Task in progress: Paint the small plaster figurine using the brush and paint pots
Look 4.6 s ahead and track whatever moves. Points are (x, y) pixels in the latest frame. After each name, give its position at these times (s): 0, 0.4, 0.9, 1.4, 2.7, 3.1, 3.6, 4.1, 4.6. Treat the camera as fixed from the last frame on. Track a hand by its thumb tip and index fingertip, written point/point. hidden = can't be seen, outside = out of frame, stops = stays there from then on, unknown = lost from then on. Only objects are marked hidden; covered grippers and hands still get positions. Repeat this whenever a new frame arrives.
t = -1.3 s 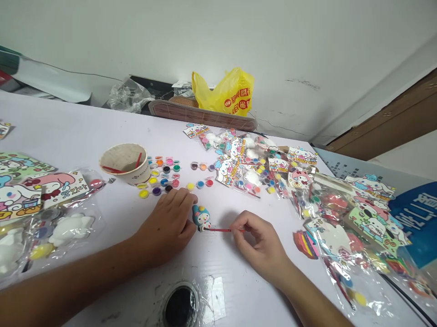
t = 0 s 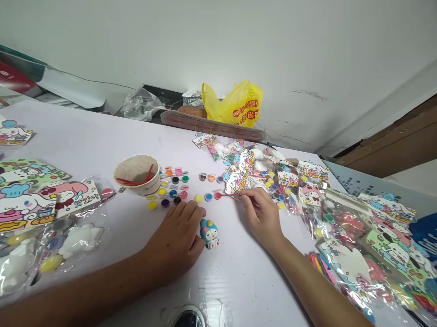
thin red paintbrush: (231, 194) (231, 195) (231, 195) (231, 196) (231, 197) (231, 200) (232, 200) (234, 236) (231, 247)
left hand: (191, 234)/(206, 223) (191, 234)/(206, 223) (191, 235)/(206, 222) (191, 234)/(206, 222) (191, 235)/(205, 224) (192, 233)/(208, 215) (192, 234)/(207, 216) (190, 235)/(198, 234) (190, 235)/(199, 233)
right hand: (245, 196)/(238, 195) (245, 197)/(238, 196) (245, 198)/(236, 196) (244, 200)/(234, 197) (243, 200)/(233, 198) (244, 197)/(236, 199) (247, 195)/(240, 198) (251, 233)/(244, 236) (245, 243)/(236, 247)

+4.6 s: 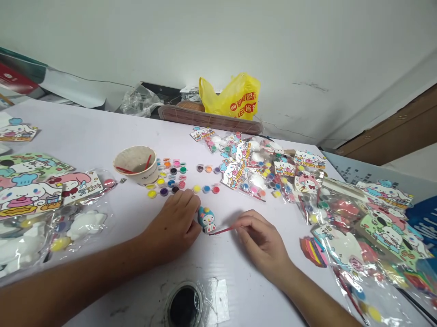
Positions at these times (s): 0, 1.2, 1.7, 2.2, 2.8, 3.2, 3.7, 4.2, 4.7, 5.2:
left hand: (188, 221)/(196, 219) (189, 220)/(198, 217) (189, 220)/(199, 214) (190, 219)/(202, 205) (195, 219)/(203, 204) stops
right hand: (239, 227)/(231, 230) (239, 229)/(228, 231) (241, 234)/(227, 231) (246, 232)/(232, 229) (247, 231)/(232, 229) (245, 232)/(230, 231) (244, 235)/(228, 232) (245, 234)/(229, 231) (249, 230)/(235, 228) (246, 233)/(231, 230)

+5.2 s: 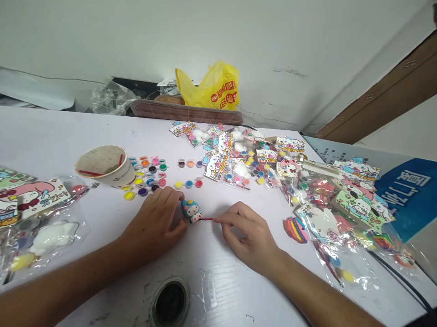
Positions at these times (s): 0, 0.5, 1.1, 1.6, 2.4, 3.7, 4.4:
thin red paintbrush: (212, 219) (208, 222) (208, 223) (222, 221) (221, 184) (210, 180) (209, 177)
left hand: (179, 215)/(184, 203) (178, 216)/(184, 203) (179, 216)/(184, 203) (177, 217)/(179, 213) (175, 219)/(185, 208) (176, 218)/(190, 204) (189, 188)/(200, 173)
right hand: (228, 222)/(212, 221) (224, 227)/(208, 226) (224, 228)/(207, 226) (237, 215)/(226, 218) (230, 185)/(220, 185) (219, 180)/(212, 181) (220, 178)/(213, 179)

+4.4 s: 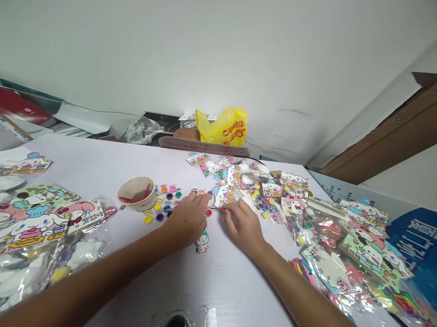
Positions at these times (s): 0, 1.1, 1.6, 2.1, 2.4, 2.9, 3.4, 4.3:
thin red paintbrush: (219, 208) (217, 207) (218, 209) (218, 209) (218, 210) (219, 209) (224, 213) (216, 238)
left hand: (201, 217)/(211, 203) (198, 215)/(207, 212) (201, 216)/(211, 208) (200, 215)/(210, 209) (201, 214)/(210, 206) (200, 214)/(210, 203) (199, 213)/(208, 201) (187, 251)/(199, 236)
right hand: (228, 211)/(222, 210) (227, 210)/(221, 210) (225, 212)/(220, 212) (226, 212)/(220, 213) (226, 212)/(221, 214) (230, 211)/(223, 212) (233, 212)/(226, 211) (223, 235)/(218, 240)

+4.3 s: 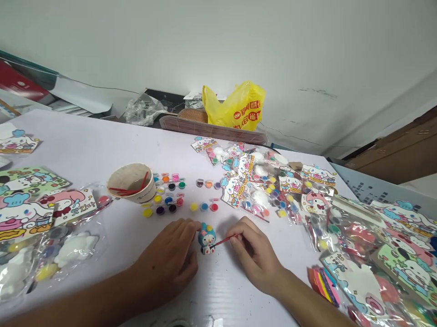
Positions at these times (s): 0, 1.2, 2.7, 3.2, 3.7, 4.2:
right hand: (233, 238)/(226, 242) (228, 242)/(222, 246) (230, 241)/(229, 251) (233, 237)/(231, 249) stops

